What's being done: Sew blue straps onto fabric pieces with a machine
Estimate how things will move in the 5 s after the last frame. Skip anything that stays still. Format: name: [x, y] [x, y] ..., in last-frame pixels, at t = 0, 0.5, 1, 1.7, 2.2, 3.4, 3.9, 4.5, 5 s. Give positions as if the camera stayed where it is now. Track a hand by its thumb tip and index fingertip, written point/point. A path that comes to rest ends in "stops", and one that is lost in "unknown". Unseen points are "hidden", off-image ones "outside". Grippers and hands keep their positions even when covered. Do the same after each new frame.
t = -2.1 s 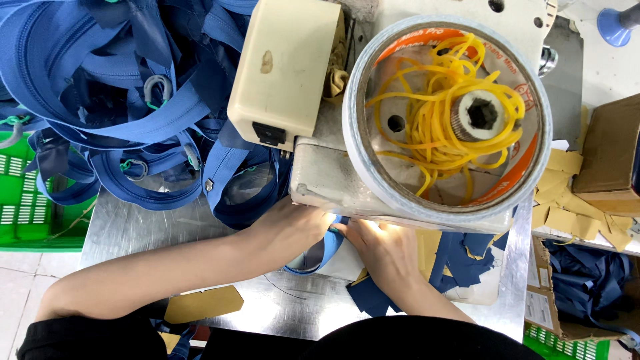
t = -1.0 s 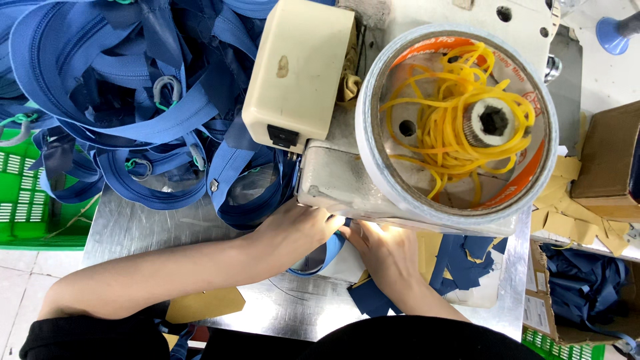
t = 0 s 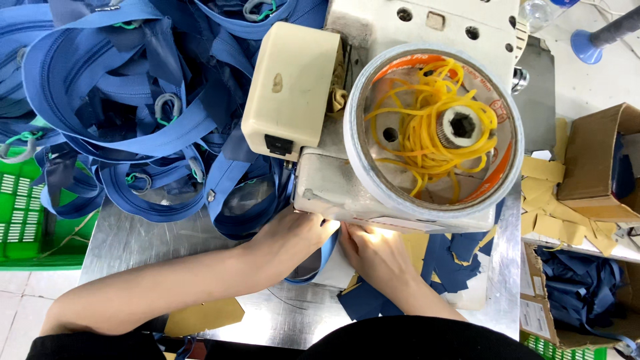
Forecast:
blue zipper strap: [320, 260] [326, 259] [327, 257] [315, 258] [301, 247] [291, 234] [293, 240] [273, 227] [293, 236]
left hand: [292, 226]/[311, 237] [306, 231]/[320, 240] [292, 233]/[312, 242] [307, 213]/[317, 232] [319, 184]/[314, 203] [335, 198]/[337, 198] [315, 188]/[316, 199] [298, 176]/[301, 185] [284, 216]/[308, 207]
right hand: [342, 229]/[355, 242] [349, 229]/[361, 246] [352, 227]/[367, 249] [341, 228]/[348, 235] [341, 239]/[335, 224] [475, 156]/[489, 151] [495, 185]/[496, 178] [484, 177]/[497, 154] [578, 201]/[571, 188]

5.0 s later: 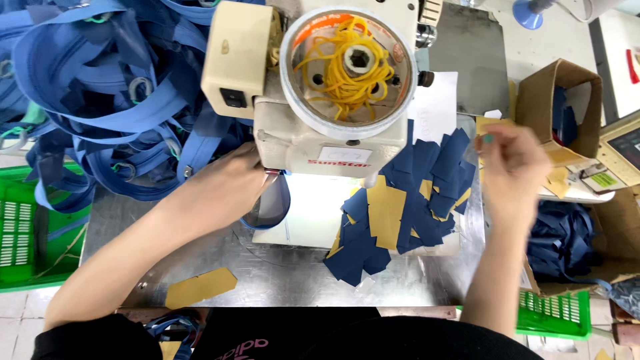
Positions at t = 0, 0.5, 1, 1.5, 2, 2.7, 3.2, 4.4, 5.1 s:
blue zipper strap: [270, 205] [263, 191] stops
navy fabric piece with yellow backing: hidden [454, 157] [463, 152] [465, 177] [504, 139] [416, 165] hidden hidden hidden
navy fabric piece: hidden hidden hidden hidden hidden hidden hidden [345, 236] [331, 221]
left hand: [256, 181]/[277, 172] [256, 238]/[304, 226] [260, 231]/[305, 221] [260, 233]/[307, 226] [267, 237]/[305, 226] [325, 274]/[346, 256] [330, 261]/[343, 225] [314, 242]/[313, 246] [200, 180]/[230, 184]
right hand: [495, 139]/[487, 128] [473, 144]/[467, 145] [468, 142]/[482, 132] [462, 176]/[466, 157] [524, 137]/[539, 132] [411, 172]/[405, 164] [362, 230]/[361, 218] [392, 220]/[382, 204] [344, 223]/[342, 216]

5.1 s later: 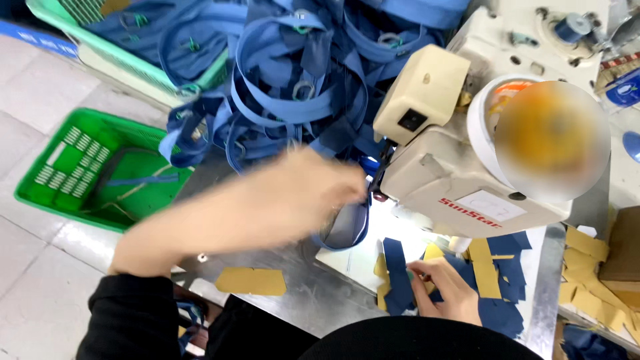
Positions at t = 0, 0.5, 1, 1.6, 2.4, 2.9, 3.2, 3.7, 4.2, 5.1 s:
blue zipper strap: hidden hidden hidden outside [376, 339] [369, 343] [367, 357] [347, 350] stops
navy fabric piece: [396, 268] [403, 252] [404, 270] [413, 288] [430, 324] [388, 334] [384, 347] [369, 317] [368, 321] [363, 319]
left hand: [326, 181]/[345, 195] [174, 12]/[177, 21] unknown
right hand: [410, 276]/[410, 268] [405, 265]/[415, 251] [419, 272]/[421, 261] outside [449, 343]/[456, 343] [396, 335]/[415, 333] [392, 352]/[426, 341] [350, 344]/[367, 319] [363, 338]/[361, 352] [353, 344]/[345, 334]

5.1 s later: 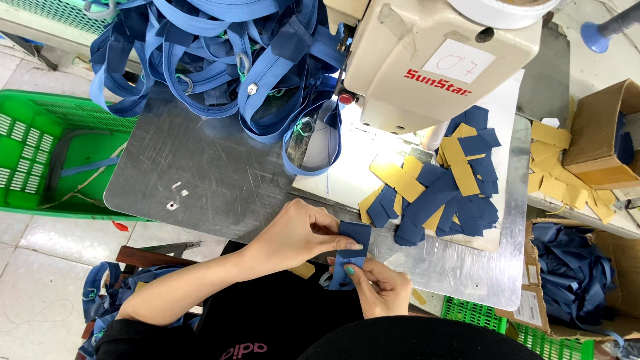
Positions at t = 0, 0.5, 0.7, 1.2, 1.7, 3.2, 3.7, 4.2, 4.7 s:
blue zipper strap: [346, 269] [346, 270] [344, 271] [346, 271] [348, 274] [354, 309] [352, 258] [342, 225] [345, 198]
navy fabric piece: [354, 238] [352, 237] [355, 241] [358, 239] [358, 239] [370, 263] [367, 220] [363, 158] [363, 142]
left hand: [359, 246]/[338, 257] [357, 247]/[343, 255] [361, 250]/[333, 262] [361, 248]/[345, 258] [361, 249]/[342, 258] [374, 282]/[344, 293] [371, 229]/[338, 241] [333, 171]/[337, 171] [325, 167]/[349, 152]
right hand: [348, 265]/[340, 259] [349, 267]/[341, 263] [355, 263]/[346, 262] [354, 265]/[346, 278] [355, 266]/[347, 272] [365, 296]/[364, 295] [359, 279]/[360, 261] [356, 199]/[362, 200] [370, 144]/[374, 163]

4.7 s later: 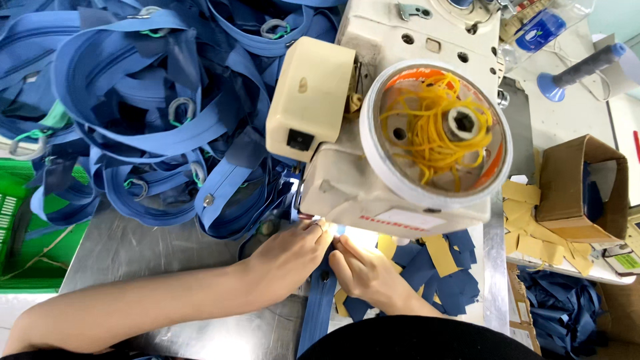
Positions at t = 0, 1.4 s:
left hand: [298, 255]/[322, 239] [290, 243]/[300, 264]
right hand: [340, 245]/[346, 265] [350, 254]/[345, 260]

